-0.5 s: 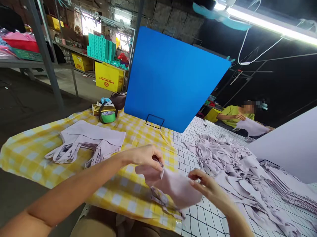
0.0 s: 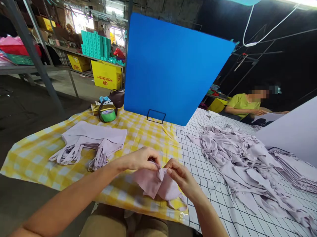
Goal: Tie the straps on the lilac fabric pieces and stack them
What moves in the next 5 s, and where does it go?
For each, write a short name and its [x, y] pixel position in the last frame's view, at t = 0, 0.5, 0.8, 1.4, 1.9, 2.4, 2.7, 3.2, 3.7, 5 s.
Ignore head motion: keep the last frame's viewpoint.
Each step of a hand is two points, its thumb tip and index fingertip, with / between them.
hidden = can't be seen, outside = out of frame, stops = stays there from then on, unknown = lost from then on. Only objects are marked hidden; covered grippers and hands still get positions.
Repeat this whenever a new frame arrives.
lilac strappy fabric top: [158, 184] [152, 186] [154, 186] [157, 188] [154, 184] [156, 185] [157, 183] [150, 186] [141, 195] [196, 188]
left hand: [157, 169]/[159, 171] [150, 175]/[150, 182] [144, 180]/[147, 185] [148, 176]/[141, 179] [143, 156]/[143, 153] [138, 183]/[140, 185] [142, 175]/[145, 177] [134, 187]/[136, 191] [131, 182]/[137, 178] [143, 166]/[134, 165]
right hand: [166, 168]/[166, 175] [159, 181]/[159, 184] [163, 185]/[158, 187] [166, 181]/[166, 188] [167, 162]/[168, 160] [148, 207]/[142, 207] [159, 197]/[154, 198] [165, 179]/[163, 182] [139, 177]/[138, 176] unknown

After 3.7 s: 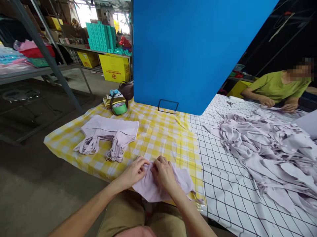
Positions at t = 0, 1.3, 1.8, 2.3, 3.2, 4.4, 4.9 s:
lilac strappy fabric top: [157, 184] [222, 187] [198, 164] [181, 181] [168, 158] [163, 154] [164, 154]
left hand: [146, 172]/[151, 169] [158, 159]/[149, 157] unknown

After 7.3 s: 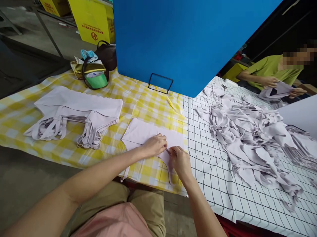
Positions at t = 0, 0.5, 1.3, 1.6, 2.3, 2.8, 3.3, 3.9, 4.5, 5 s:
lilac strappy fabric top: [151, 136] [151, 135] [151, 135] [151, 135] [156, 143] [154, 143] [149, 145] [147, 142] [150, 140] [155, 141]
left hand: [166, 148]/[165, 149] [167, 147]/[166, 149] [167, 147]/[166, 149] [167, 149]/[167, 150] [139, 146]/[147, 137] [135, 161]/[141, 146] [145, 169]/[155, 163] [144, 168]/[141, 172] [153, 161]/[144, 170] [142, 147]/[143, 145]
right hand: [172, 150]/[168, 151] [172, 149]/[168, 151] [173, 149]/[168, 151] [170, 149]/[168, 149] [135, 201]/[133, 193] [134, 217]/[128, 216] [158, 196]/[144, 188] [165, 158]/[160, 152] [151, 160]/[147, 154] [155, 154]/[151, 154]

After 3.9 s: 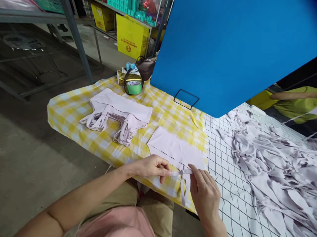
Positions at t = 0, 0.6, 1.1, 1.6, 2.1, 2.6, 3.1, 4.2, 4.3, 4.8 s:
left hand: [175, 175]/[168, 179] [180, 171]/[169, 177] [164, 155]/[166, 153] [166, 149]/[167, 150] [167, 150]/[166, 150] [166, 148]/[164, 151] [161, 152]/[166, 151] [157, 131]/[158, 131] [158, 132]/[159, 129] [167, 127]/[163, 126]
right hand: [192, 171]/[187, 164] [176, 169]/[172, 163] [177, 164]/[173, 164] [174, 154]/[169, 152] [173, 152]/[168, 150] [171, 149]/[166, 148] [172, 155]/[168, 149] [205, 154]/[206, 158] [203, 155]/[206, 158] [207, 153]/[207, 156]

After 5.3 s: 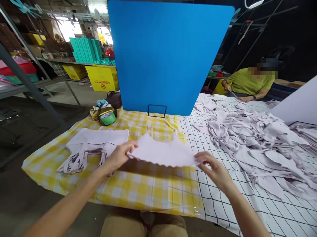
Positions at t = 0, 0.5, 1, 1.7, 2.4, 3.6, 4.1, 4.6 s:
lilac strappy fabric top: [163, 151] [159, 176] [163, 189] [160, 164] [160, 164] [163, 166] [160, 165] [100, 167]
left hand: [134, 155]/[130, 155] [121, 188]/[137, 181] [121, 161]/[124, 164] [137, 145]/[138, 150] [148, 179]/[154, 167] [144, 156]/[144, 150] [138, 152]/[137, 153] [56, 144]/[57, 145]
right hand: [197, 162]/[196, 163] [196, 193]/[186, 186] [215, 176]/[208, 175] [184, 157]/[188, 163] [140, 209]/[137, 206] [192, 181]/[192, 180] [181, 155]/[186, 160] [147, 147]/[145, 146]

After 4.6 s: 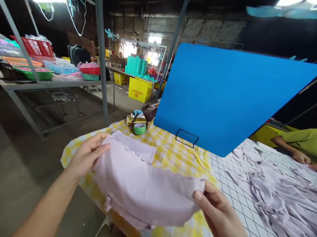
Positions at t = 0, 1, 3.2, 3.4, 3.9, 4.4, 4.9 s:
lilac strappy fabric top: [146, 192] [128, 148] [129, 151] stops
lilac strappy fabric top: hidden hidden [237, 221] [214, 218] [208, 235] [188, 224] [182, 220]
left hand: [111, 146]/[109, 145] [118, 131]/[116, 130] [155, 197]/[158, 184] [196, 217]/[192, 194] [201, 214]/[198, 191] [182, 184]/[179, 195] [166, 184]/[166, 191]
right hand: [194, 191]/[186, 185] [152, 154]/[154, 148] [255, 207]/[250, 213] [236, 203]/[229, 215] [222, 210]/[216, 209] [222, 234]/[221, 231] [213, 216]/[210, 215]

